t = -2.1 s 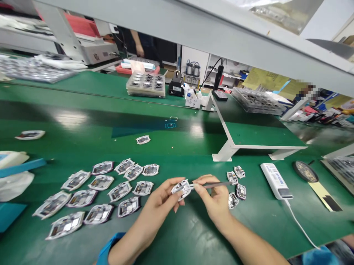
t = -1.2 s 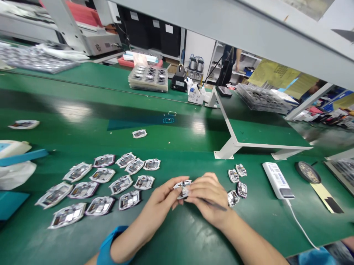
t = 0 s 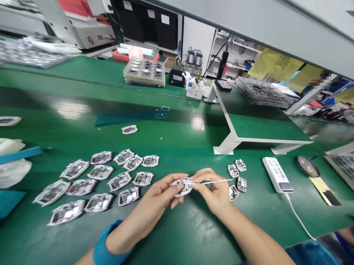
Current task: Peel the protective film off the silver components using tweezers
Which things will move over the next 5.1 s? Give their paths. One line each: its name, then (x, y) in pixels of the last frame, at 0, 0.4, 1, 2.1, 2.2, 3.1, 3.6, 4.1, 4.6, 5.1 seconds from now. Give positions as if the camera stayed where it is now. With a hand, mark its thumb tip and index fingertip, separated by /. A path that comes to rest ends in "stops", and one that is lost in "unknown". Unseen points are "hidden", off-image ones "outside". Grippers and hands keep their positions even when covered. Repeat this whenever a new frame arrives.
metal tweezers: (211, 182) (210, 174) (211, 174) (211, 177) (211, 177) (211, 177) (209, 175) stops
left hand: (186, 181)/(189, 178) (187, 188)/(188, 179) (187, 190)/(189, 179) (185, 186)/(189, 178) (184, 186)/(189, 179) (180, 179)/(187, 176) (182, 181)/(189, 177) (185, 186)/(190, 177) (185, 189)/(189, 183) (185, 189)/(191, 182)
right hand: (192, 184)/(192, 184) (195, 175)/(196, 176) (195, 176)/(196, 176) (195, 178)/(195, 179) stops

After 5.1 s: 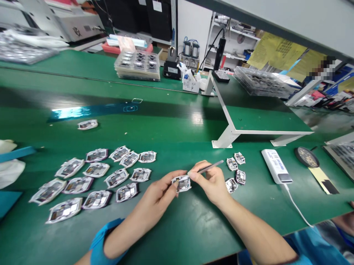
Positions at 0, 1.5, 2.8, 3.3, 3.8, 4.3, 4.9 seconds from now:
metal tweezers: (206, 169) (207, 188) (205, 176) (204, 177) (206, 172) (202, 176) (204, 175)
left hand: (182, 183)/(188, 177) (180, 174)/(183, 178) (184, 176)/(183, 183) (183, 177)/(182, 184) (182, 179)/(184, 177) (180, 176)/(183, 178) (182, 176)/(184, 178)
right hand: (189, 173)/(191, 174) (186, 187)/(185, 187) (187, 180)/(188, 179) (187, 180)/(187, 181) (190, 174)/(189, 176) stops

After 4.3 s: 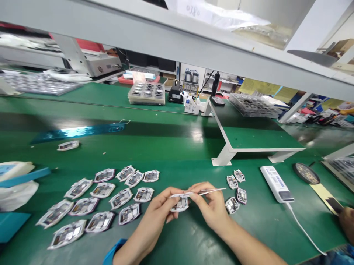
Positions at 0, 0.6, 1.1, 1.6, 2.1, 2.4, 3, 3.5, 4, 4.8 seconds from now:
metal tweezers: (204, 193) (205, 193) (208, 193) (206, 213) (238, 185) (236, 176) (216, 188) (204, 198) (209, 190) (208, 191)
silver component: (179, 202) (180, 202) (179, 197) (172, 159) (160, 146) stops
silver component: hidden hidden hidden (236, 208) (236, 211) (237, 214) (202, 197) (180, 195) (182, 197) (183, 200)
left hand: (184, 194)/(186, 197) (185, 194)/(187, 196) (191, 204)/(186, 193) (182, 163)/(180, 159) unknown
right hand: (192, 194)/(190, 195) (191, 194)/(191, 195) (194, 194)/(192, 194) (193, 212)/(193, 212) (227, 180)/(224, 181) (228, 173)/(226, 172) (200, 191)/(199, 190) (188, 200)/(187, 201) (194, 192)/(193, 192) (192, 194)/(192, 195)

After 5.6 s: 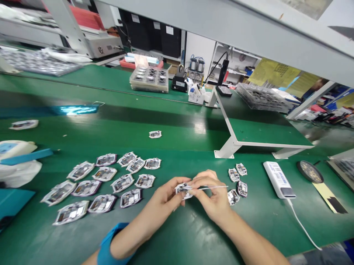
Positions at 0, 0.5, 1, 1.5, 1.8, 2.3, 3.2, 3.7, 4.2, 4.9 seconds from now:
metal tweezers: (208, 188) (212, 178) (212, 178) (212, 177) (212, 176) (212, 175) (212, 175) (212, 176) stops
silver component: (184, 191) (186, 188) (189, 189) stops
left hand: (190, 191)/(191, 182) (185, 182)/(189, 180) (187, 184)/(190, 183) (192, 187)/(192, 181) (191, 190)/(191, 182) (191, 190)/(190, 181) (190, 189)/(191, 180) (191, 190)/(191, 180) (187, 188)/(190, 179) (191, 183)/(190, 180)
right hand: (189, 188)/(190, 189) (196, 181)/(197, 182) (197, 180)/(197, 179) (197, 178)/(198, 178) (197, 177)/(198, 179) (197, 177)/(198, 178) (197, 177)/(198, 178) (197, 178)/(199, 178) (196, 179)/(198, 179) (197, 180)/(197, 181)

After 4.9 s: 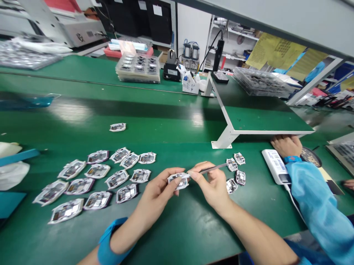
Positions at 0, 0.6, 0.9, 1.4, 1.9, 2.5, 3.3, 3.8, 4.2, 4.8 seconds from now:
metal tweezers: (207, 170) (206, 171) (205, 169) (206, 168) (207, 169) (207, 169) (209, 176) (208, 171) (208, 189) (209, 181)
silver component: (179, 181) (182, 182) (182, 183) (184, 182) (183, 182) (181, 182) (181, 184) (180, 186) (176, 189) (176, 190)
left hand: (185, 176)/(185, 172) (181, 175)/(185, 174) (182, 176)/(187, 174) (184, 180)/(188, 174) (183, 182)/(188, 174) (180, 176)/(186, 174) (182, 175)/(186, 176) (182, 174)/(185, 178) (183, 175)/(181, 181) (182, 176)/(182, 184)
right hand: (191, 172)/(191, 173) (190, 174)/(189, 176) (188, 175)/(190, 176) (190, 170)/(191, 173) (190, 173)/(192, 174) (190, 172)/(192, 172) (193, 174)/(191, 174) (190, 174)/(190, 175) (186, 186)/(184, 188) (188, 183)/(187, 185)

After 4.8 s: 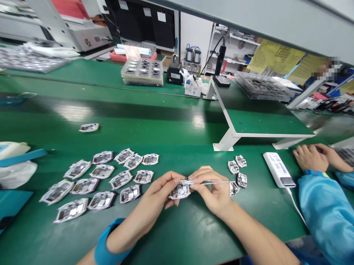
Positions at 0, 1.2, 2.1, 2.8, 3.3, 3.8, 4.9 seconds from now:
metal tweezers: (212, 183) (206, 180) (209, 176) (208, 180) (206, 191) (198, 191) (226, 175)
silver component: (180, 190) (181, 189) (182, 186) (182, 187) (180, 169) (174, 131) (174, 131)
silver component: (233, 167) (233, 167) (233, 167) (233, 167) (233, 167) (233, 167) (192, 170)
left hand: (186, 178)/(185, 185) (187, 177)/(184, 185) (185, 177)/(187, 180) (187, 183)/(188, 180) (192, 179)/(185, 167) (209, 145)/(206, 139) (209, 174)/(203, 168)
right hand: (192, 184)/(191, 185) (189, 181)/(189, 182) (193, 178)/(194, 178) (191, 181)/(190, 181) (195, 188)/(194, 188) (186, 191)/(189, 188) (214, 171)/(212, 173)

